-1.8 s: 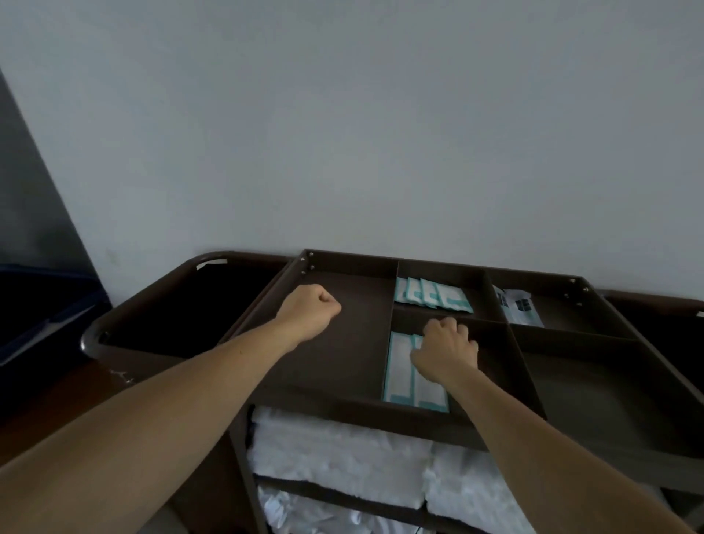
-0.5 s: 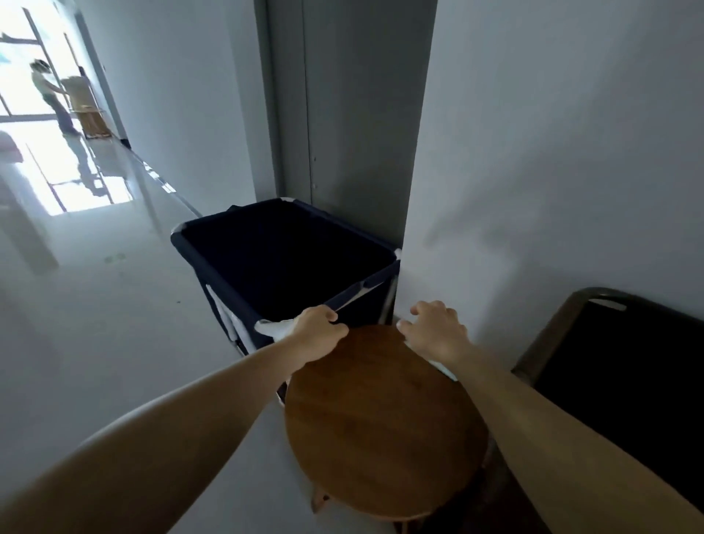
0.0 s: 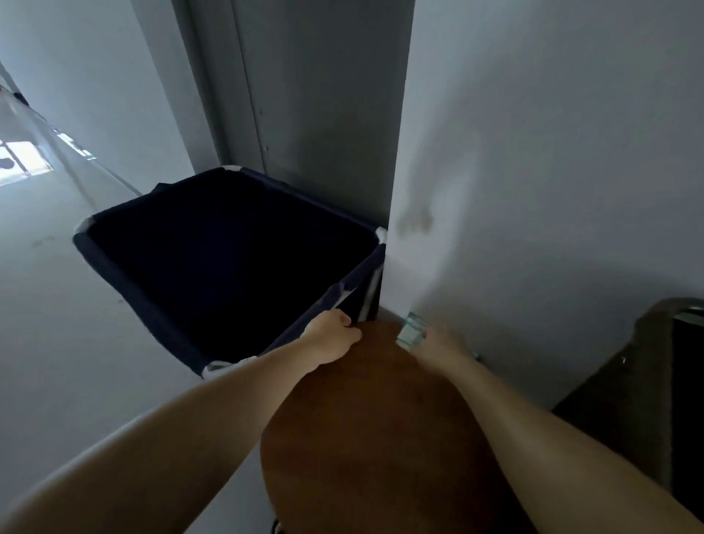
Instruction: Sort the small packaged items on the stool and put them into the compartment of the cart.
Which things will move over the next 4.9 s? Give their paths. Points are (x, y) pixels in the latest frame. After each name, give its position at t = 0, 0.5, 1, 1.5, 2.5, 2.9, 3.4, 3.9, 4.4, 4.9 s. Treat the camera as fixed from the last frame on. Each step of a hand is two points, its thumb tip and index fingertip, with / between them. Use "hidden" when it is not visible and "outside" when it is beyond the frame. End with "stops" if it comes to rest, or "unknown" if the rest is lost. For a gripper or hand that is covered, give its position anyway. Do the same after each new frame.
long white packet with teal border: hidden (427, 335) (428, 348) (403, 351) (384, 336) (428, 305) outside hidden hidden hidden
long white packet with teal border: hidden (425, 349) (425, 349) (425, 349) (424, 350) (480, 331) hidden hidden hidden hidden
left hand: (357, 329)/(350, 326) (393, 344)/(389, 342) (403, 365)/(400, 367) (401, 350)/(403, 351) (386, 336)/(383, 332) (436, 302)/(435, 294) outside unknown
right hand: (415, 346)/(419, 343) (435, 356)/(445, 354) (445, 365)/(449, 357) (402, 363)/(409, 364) (417, 352)/(424, 355) (478, 337)/(481, 336) outside unknown

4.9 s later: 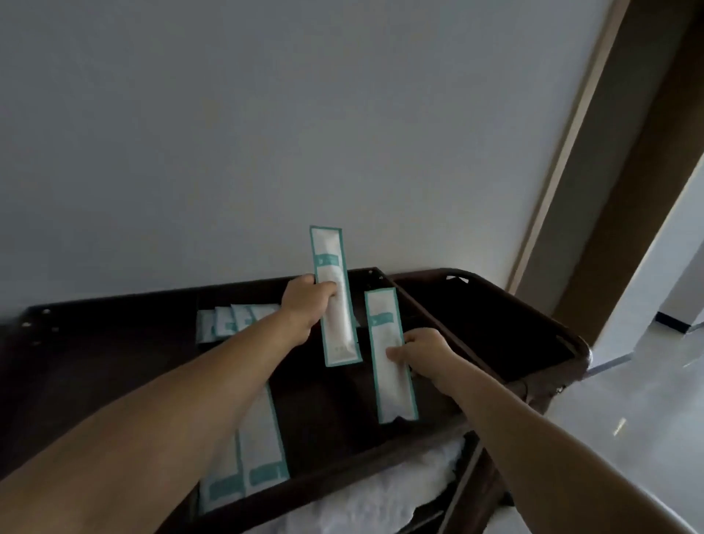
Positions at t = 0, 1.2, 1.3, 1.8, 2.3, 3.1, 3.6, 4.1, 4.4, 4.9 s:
long white packet with teal border: (334, 296) (407, 343) (427, 349) (415, 383) (404, 387) (370, 397) hidden hidden hidden hidden
long white packet with teal border: (391, 356) (372, 398) (372, 398) (372, 398) (372, 398) (372, 398) hidden hidden hidden hidden
left hand: (334, 288)/(334, 290) (363, 331)/(365, 330) (379, 336)/(382, 337) (343, 334)/(351, 340) (321, 353)/(328, 357) outside unknown
right hand: (386, 353)/(392, 354) (383, 327)/(383, 338) (390, 340)/(391, 345) (382, 379)/(390, 380) (377, 397)/(395, 386) (118, 452)/(155, 393) outside unknown

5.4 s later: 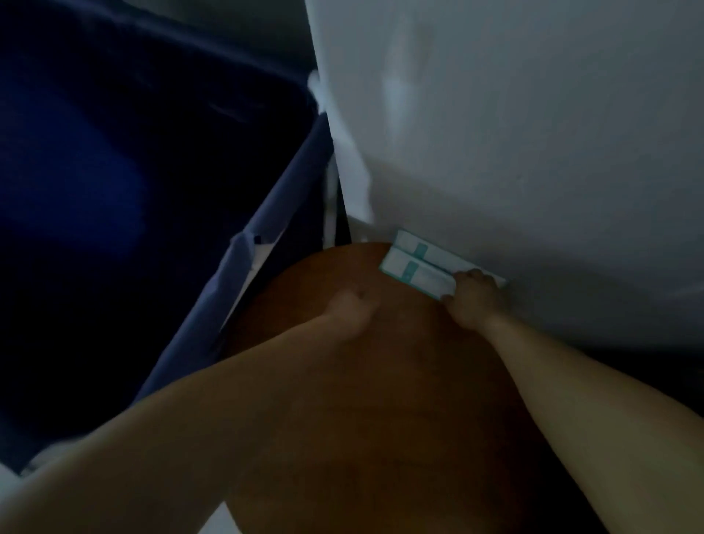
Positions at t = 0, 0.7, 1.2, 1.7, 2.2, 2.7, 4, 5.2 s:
long white packet with teal border: (429, 280) (384, 309) (355, 325) (353, 331) (353, 337) hidden hidden hidden
long white packet with teal border: (445, 260) (445, 260) (444, 259) (425, 312) (433, 349) hidden hidden hidden
left hand: (375, 299)/(367, 297) (384, 297)/(379, 297) (357, 308)/(355, 304) (353, 315)/(352, 311) (353, 340)/(355, 324) unknown
right hand: (444, 295)/(456, 280) (385, 326)/(397, 326) (449, 291)/(456, 262) (419, 332)/(444, 307) (424, 347)/(431, 342) unknown

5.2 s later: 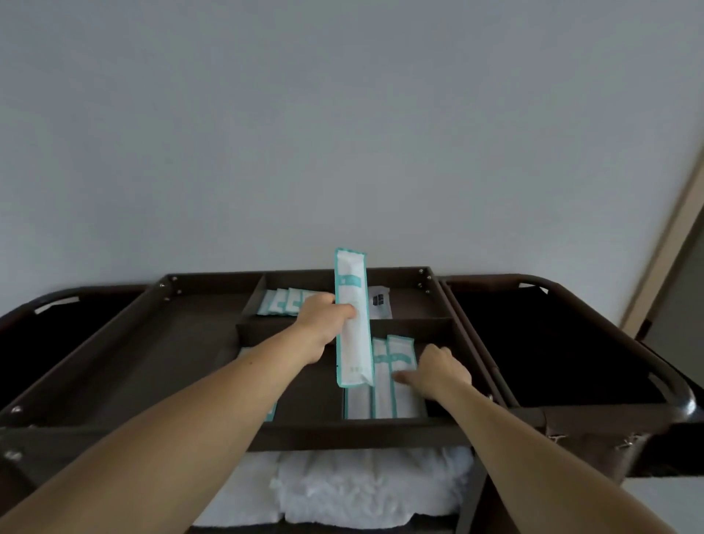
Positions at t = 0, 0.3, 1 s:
long white packet with teal border: (353, 318) (393, 323) (422, 376)
left hand: (351, 311)/(353, 309) (387, 316)/(392, 314) (369, 313)/(373, 316)
right hand: (394, 368)/(425, 361) (391, 325)/(398, 334) (421, 382)/(435, 386)

